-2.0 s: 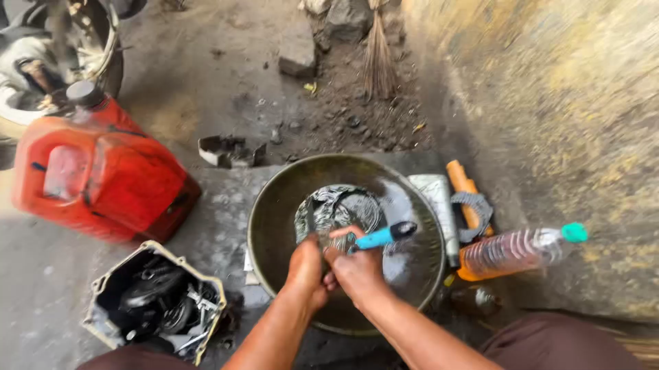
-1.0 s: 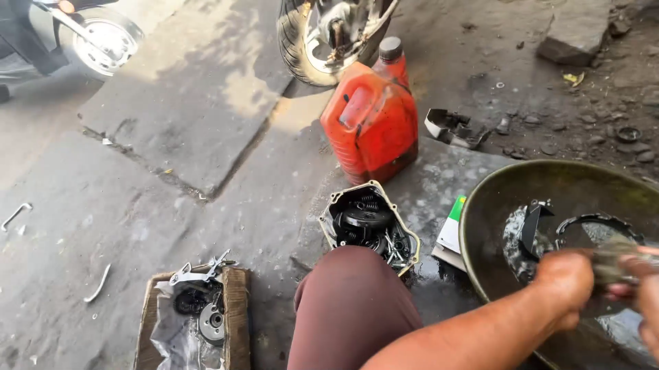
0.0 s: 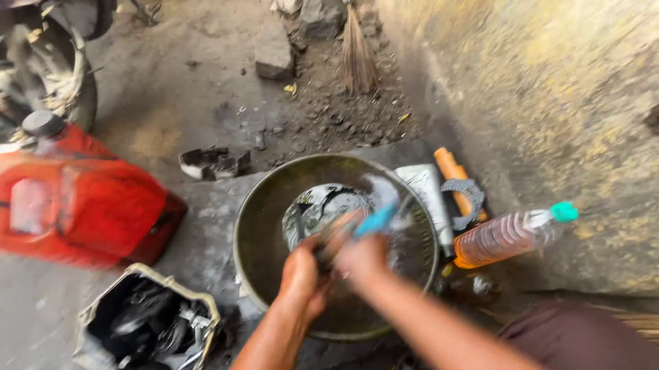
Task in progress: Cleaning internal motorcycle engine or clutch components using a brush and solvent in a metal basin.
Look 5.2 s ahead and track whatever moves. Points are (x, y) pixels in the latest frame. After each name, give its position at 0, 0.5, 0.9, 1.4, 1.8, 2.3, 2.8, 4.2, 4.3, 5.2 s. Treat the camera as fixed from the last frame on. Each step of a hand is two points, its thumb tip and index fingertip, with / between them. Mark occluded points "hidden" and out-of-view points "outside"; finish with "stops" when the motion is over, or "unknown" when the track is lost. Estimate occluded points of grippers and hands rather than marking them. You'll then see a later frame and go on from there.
blue-handled paintbrush: (367, 227) (393, 209) (365, 249) (359, 233) (375, 218) (380, 214) (397, 207) (389, 207) (367, 228) (370, 221)
small metal clutch plate with posts: (324, 257) (343, 252) (316, 248) (327, 253) (328, 245) (333, 249) (339, 247) (335, 245) (329, 252) (324, 245)
left hand: (328, 233)/(341, 231) (322, 241)/(339, 233) (301, 231)/(320, 225) (318, 234)/(335, 226) (316, 233)/(336, 226) (322, 231)/(336, 225) (318, 230)/(334, 224) stops
right hand: (317, 252)/(324, 239) (356, 222)/(354, 226) (360, 250)/(369, 236) (339, 235)/(343, 225) (345, 228)/(349, 223) (331, 246)/(345, 226) (345, 223)/(345, 227) (353, 225)/(355, 223) (337, 239)/(341, 229) (335, 237)/(359, 215)

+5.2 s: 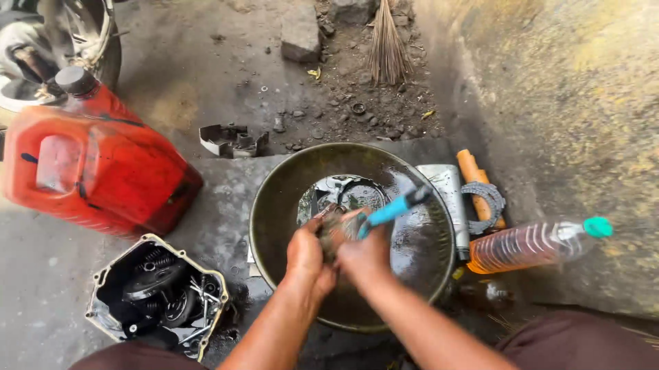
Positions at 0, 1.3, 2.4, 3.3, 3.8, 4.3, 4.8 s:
blue-handled paintbrush: (378, 217) (360, 238) (390, 193) (382, 199) (393, 207) (386, 201) (385, 205)
small metal clutch plate with posts: (328, 235) (320, 234) (338, 233) (344, 235) (346, 228) (317, 238) (339, 255)
left hand: (326, 221)/(343, 211) (317, 213)/(333, 207) (318, 217)/(344, 225) (320, 218)/(339, 228) (330, 212)/(342, 208) (314, 212)/(313, 214) (335, 229)/(343, 228)
right hand: (341, 229)/(367, 209) (362, 217)/(353, 224) (356, 219)/(363, 215) (345, 221)/(357, 209) (347, 231)/(361, 222) (349, 229)/(354, 222) (350, 224)/(355, 214)

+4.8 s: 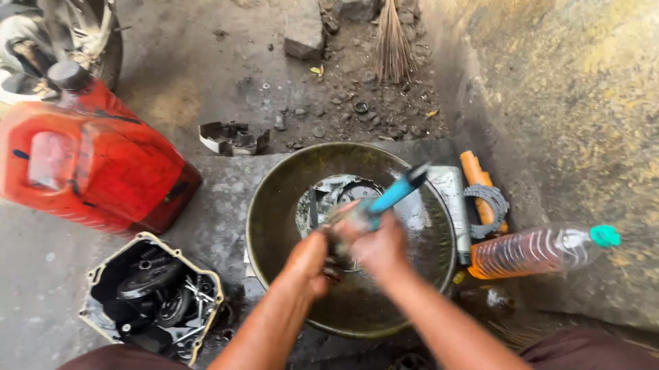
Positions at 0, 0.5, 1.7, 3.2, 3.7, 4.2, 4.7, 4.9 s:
blue-handled paintbrush: (381, 202) (369, 220) (380, 217) (368, 228) (377, 217) (365, 217) (374, 212) (351, 258)
small metal clutch plate with posts: (333, 252) (320, 242) (332, 250) (318, 238) (310, 226) (332, 243) (324, 241) (315, 232)
left hand: (329, 225)/(338, 224) (322, 220)/(323, 230) (328, 225)/(338, 232) (310, 216)/(321, 227) (301, 218)/(312, 213) (324, 228)/(333, 224) (315, 219)/(322, 211) (309, 214)/(314, 204)
right hand: (345, 221)/(350, 210) (361, 224)/(366, 225) (338, 241)/(344, 222) (353, 244)/(372, 234) (350, 238)/(353, 235) (331, 233)/(330, 223) (350, 226)/(353, 214) (370, 265)/(360, 231)

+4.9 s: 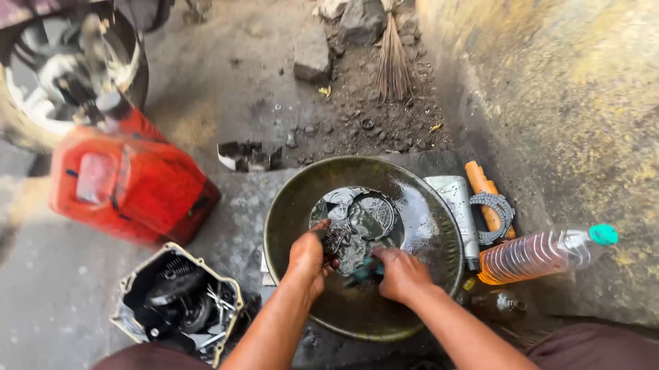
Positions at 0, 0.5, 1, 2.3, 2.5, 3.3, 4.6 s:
blue-handled paintbrush: (367, 268) (356, 270) (356, 270) (354, 245) (365, 254) (403, 223) (422, 213)
small metal clutch plate with posts: (331, 244) (333, 242) (349, 262) (306, 242) (308, 240) (357, 247) (366, 244)
left hand: (325, 226)/(330, 217) (329, 252)/(322, 226) (338, 257)/(335, 240) (288, 219)/(307, 221) (294, 217)/(307, 221) (338, 227)/(353, 235) (350, 224)/(370, 235)
right hand: (385, 275)/(374, 243) (350, 231)/(347, 218) (361, 258)/(356, 246) (368, 264)/(368, 235) (370, 262)/(376, 236) (360, 237)/(368, 226) (373, 227)/(382, 218)

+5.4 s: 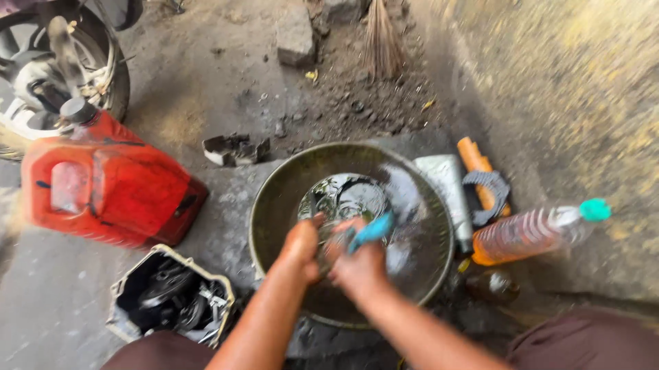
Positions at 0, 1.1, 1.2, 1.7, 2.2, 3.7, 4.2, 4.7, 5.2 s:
blue-handled paintbrush: (364, 234) (369, 244) (373, 223) (388, 211) (390, 217) (376, 231) (381, 210) (386, 222) (382, 234)
small metal clutch plate with posts: (322, 247) (314, 247) (317, 244) (345, 254) (340, 243) (323, 243) (336, 246) (340, 247) (332, 246)
left hand: (322, 216)/(341, 228) (305, 220)/(322, 226) (306, 217)/(324, 225) (326, 222)/(348, 239) (322, 214)/(341, 233) (314, 215)/(335, 232) (328, 223)/(345, 230) (325, 228)/(338, 227) (328, 229)/(343, 242)
right hand: (336, 250)/(340, 232) (365, 241)/(370, 234) (359, 237)/(360, 226) (346, 228)/(351, 222) (348, 231)/(349, 220) (367, 234)/(368, 226) (345, 232)/(352, 220) (347, 239)/(351, 222) (342, 245)/(351, 234)

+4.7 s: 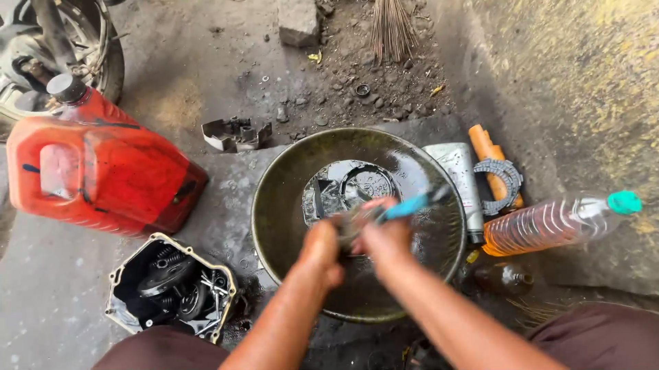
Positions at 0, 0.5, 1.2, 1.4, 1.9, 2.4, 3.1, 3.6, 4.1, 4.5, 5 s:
blue-handled paintbrush: (392, 211) (389, 224) (396, 198) (378, 229) (371, 222) (375, 227) (383, 212) (360, 215) (423, 206) (395, 197) (387, 205)
small metal clutch plate with posts: (344, 236) (335, 235) (335, 231) (322, 234) (325, 241) (331, 240) (336, 234) (319, 228) (333, 231) (322, 227) (335, 225)
left hand: (328, 217)/(342, 215) (331, 218)/(347, 231) (326, 213)/(340, 218) (312, 212)/(330, 211) (318, 197)/(342, 213) (326, 194)/(352, 215) (328, 204)/(348, 224) (320, 194)/(342, 211) (324, 206)/(345, 220) (313, 210)/(326, 214) (334, 204)/(352, 215)
right hand: (351, 228)/(356, 211) (347, 234)/(356, 224) (367, 209)/(374, 201) (368, 230)/(373, 221) (342, 226)/(343, 208) (346, 217)/(351, 207) (349, 218)/(356, 209) (339, 208)/(347, 200) (389, 209)/(391, 207) (364, 221)/(362, 211) (348, 220)/(356, 211)

